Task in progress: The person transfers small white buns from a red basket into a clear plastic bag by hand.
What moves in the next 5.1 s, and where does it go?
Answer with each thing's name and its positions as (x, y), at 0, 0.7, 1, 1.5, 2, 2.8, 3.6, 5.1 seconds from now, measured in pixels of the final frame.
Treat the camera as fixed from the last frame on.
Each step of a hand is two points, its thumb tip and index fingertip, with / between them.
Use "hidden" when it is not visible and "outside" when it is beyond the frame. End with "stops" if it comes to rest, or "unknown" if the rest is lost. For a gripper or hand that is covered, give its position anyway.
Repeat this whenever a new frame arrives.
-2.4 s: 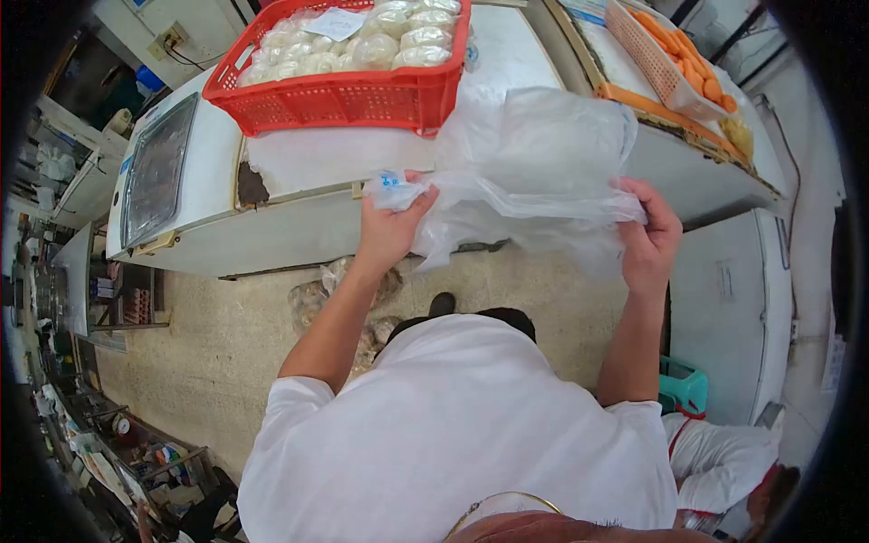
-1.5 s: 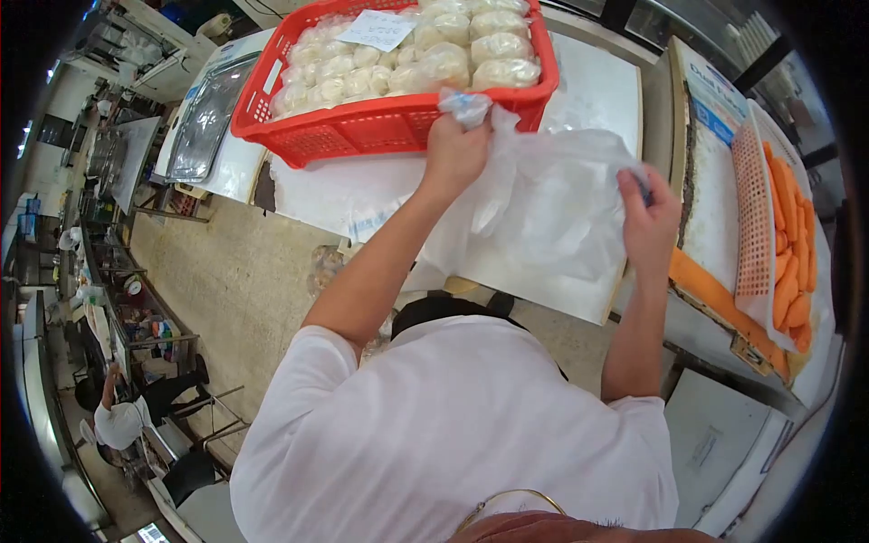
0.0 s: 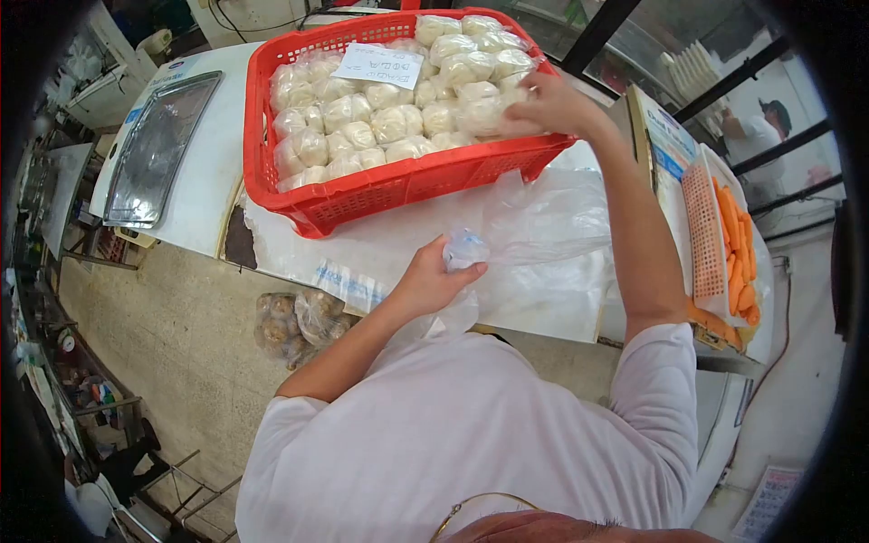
clear plastic bag: (530, 244) (530, 244) (546, 257) (556, 259) (528, 236) (520, 230) (538, 245) (538, 238)
wrapped white buns: (496, 109) (492, 92) (595, 108) (557, 235) (562, 200) (576, 218) stops
wrapped white buns: (506, 57) (506, 57) (506, 57) (506, 57) (506, 57) (506, 57) (506, 57) (581, 96)
left hand: (482, 268)/(473, 251) (480, 269)/(474, 263) (486, 254)/(478, 257) (526, 281)/(518, 273) (521, 254)/(501, 221) (471, 227)/(462, 207) (498, 260)/(487, 253) (493, 250)/(483, 242)
right hand: (513, 125)/(516, 92) (498, 106)/(483, 80) (633, 121)/(587, 90) (579, 213)/(562, 210) (555, 217)/(578, 187) (581, 230)/(599, 205) (574, 207)/(582, 182) (585, 64)/(572, 31)

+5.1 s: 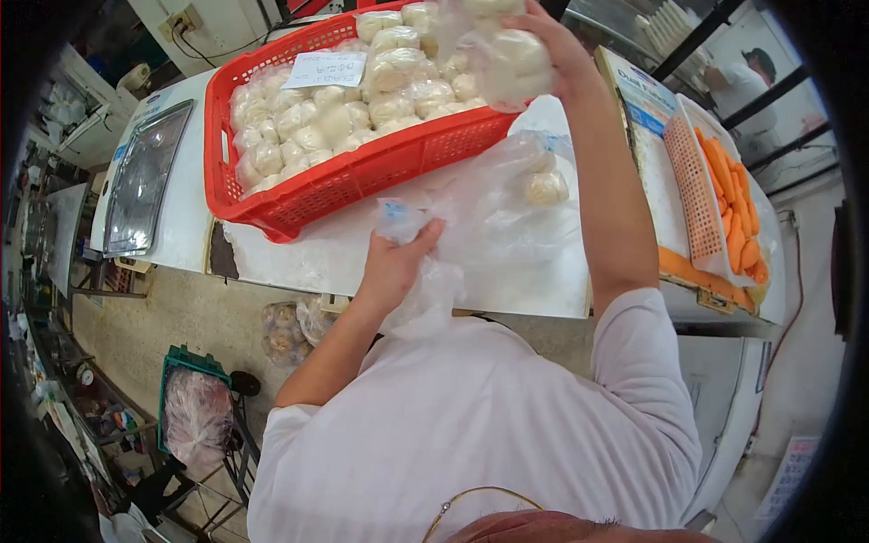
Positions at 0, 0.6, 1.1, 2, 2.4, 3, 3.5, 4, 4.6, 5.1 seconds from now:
clear plastic bag: (489, 210) (504, 211) (523, 208) (514, 215) (521, 220) (511, 224) (527, 214) (514, 215) (520, 207) (519, 206)
wrapped white buns: (505, 54) (493, 179) (523, 201) stops
left hand: (440, 229)/(431, 223) (476, 172)/(496, 165) (459, 246)/(440, 214) (427, 205)/(420, 206) (433, 209)/(429, 211) (454, 219)/(436, 215) (463, 219)/(449, 213) (448, 222)/(435, 227) (434, 231)/(427, 233) (421, 234)/(413, 235)
right hand: (502, 20)/outside (490, 201)/(493, 165) (581, 154)/(576, 146) (607, 172)/(591, 149) (554, 221)/(560, 179) (554, 207)/(552, 176) (587, 207)/(593, 166) (583, 207)/(587, 176) (665, 224)/(669, 212) (654, 229)/(657, 219)

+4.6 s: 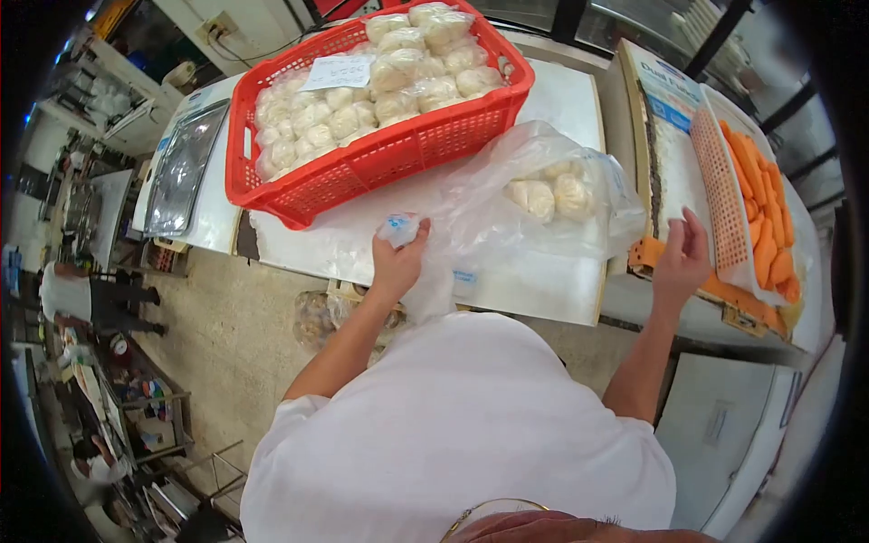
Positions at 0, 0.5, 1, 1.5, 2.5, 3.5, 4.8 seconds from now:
clear plastic bag: (516, 201) (524, 201) (525, 200) (500, 197) (492, 208) (494, 207) (485, 209)
right hand: (677, 224)/(683, 210) (669, 230)/(672, 219) (664, 229)/(668, 218) (574, 203)/(568, 185) (436, 81)/(427, 57) (396, 98)/(400, 62) unknown

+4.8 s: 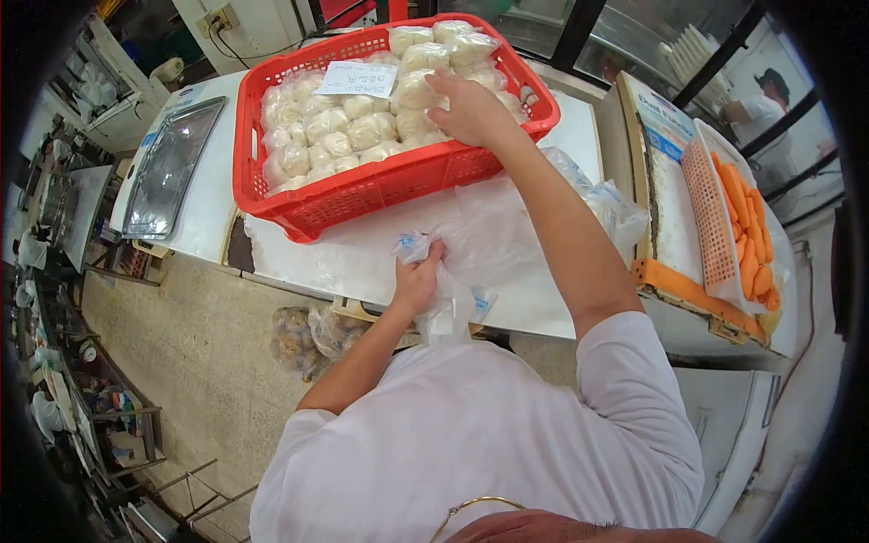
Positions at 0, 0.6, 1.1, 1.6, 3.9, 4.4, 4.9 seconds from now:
left hand: (439, 243)/(441, 249) (438, 242)/(441, 250) (439, 242)/(441, 251) (440, 242)/(442, 249) (543, 286)/(563, 274) (579, 306)/(598, 297) (583, 314)/(600, 305)

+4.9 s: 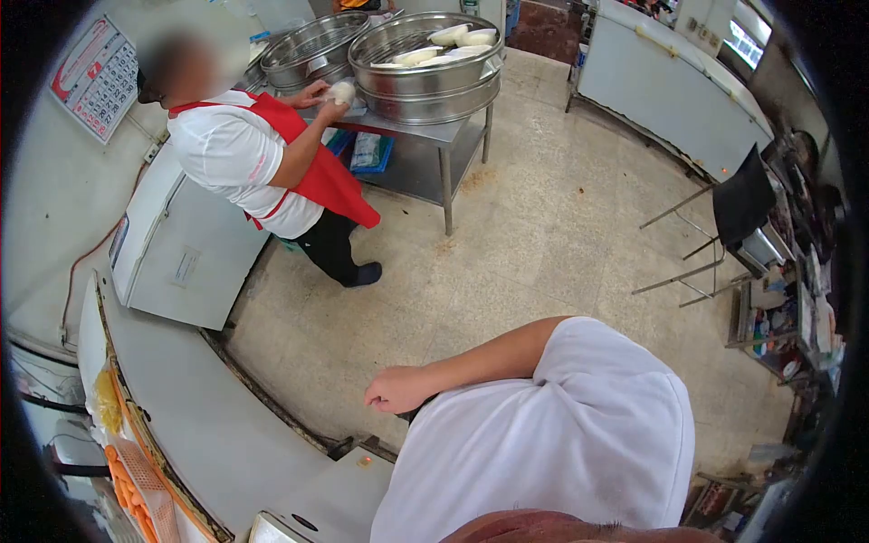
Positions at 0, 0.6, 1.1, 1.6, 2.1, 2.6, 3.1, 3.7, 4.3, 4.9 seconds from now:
left hand: (269, 518)/(255, 517) (264, 506)/(252, 504) (259, 494)/(247, 492) (252, 481)/(241, 479) (241, 456)/(231, 453) (234, 438)/(225, 435) (232, 419)/(224, 417) outside outside outside
right hand: (381, 405)/(371, 405) (383, 405)/(373, 404) (384, 406)/(374, 405) (386, 406)/(377, 405) (388, 407)/(378, 406) (391, 411)/(383, 409) (390, 412)/(381, 410) (350, 466)/(347, 466) outside outside

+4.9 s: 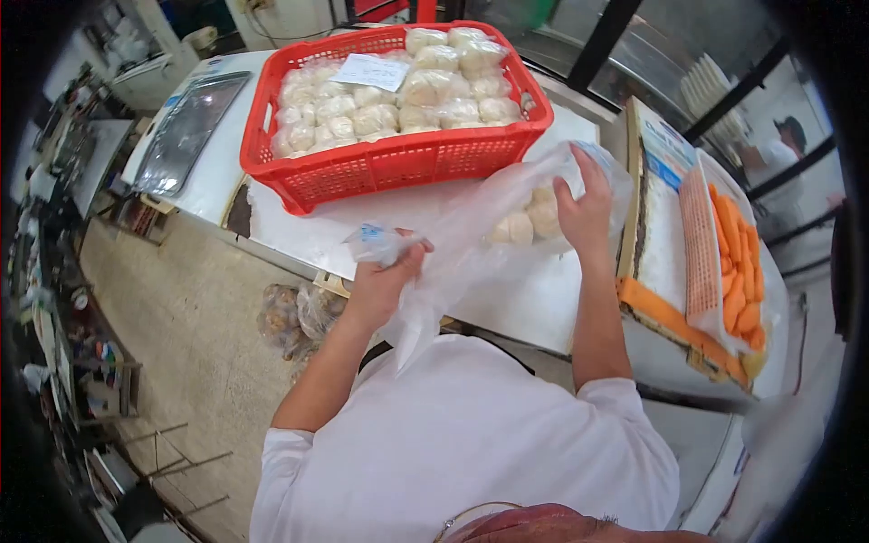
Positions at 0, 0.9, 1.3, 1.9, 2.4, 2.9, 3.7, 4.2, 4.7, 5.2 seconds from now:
clear plastic bag: (502, 224) (465, 232) (478, 230) (501, 235) (502, 245) (465, 213) (463, 206) (474, 222) (480, 216) (448, 212)
wrapped white buns: hidden (425, 65) (424, 85) (599, 199) (500, 245) (503, 235) (503, 235) (503, 235) hidden hidden
wrapped white buns: (477, 49) (477, 49) (477, 49) (477, 49) (477, 49) (477, 49) (456, 56) (481, 72) (479, 211) (464, 204)
left hand: (418, 248)/(412, 247) (423, 262)/(423, 255) (419, 265)/(424, 256) (479, 192)/(494, 187) (421, 235)/(443, 235) (404, 220)/(410, 220) (406, 218)/(405, 210) (406, 206)/(424, 213) (421, 166)/(451, 168) (377, 241)/(386, 240)
right hand: (562, 178)/(574, 147) (416, 86)/(425, 37) (424, 101)/(421, 68) (564, 196)/(636, 176) (493, 207)/(490, 189) (475, 135)/(472, 121) (454, 73)/(454, 41) (479, 67)/(479, 44) (485, 216)/(478, 181) (451, 55)/(454, 46)

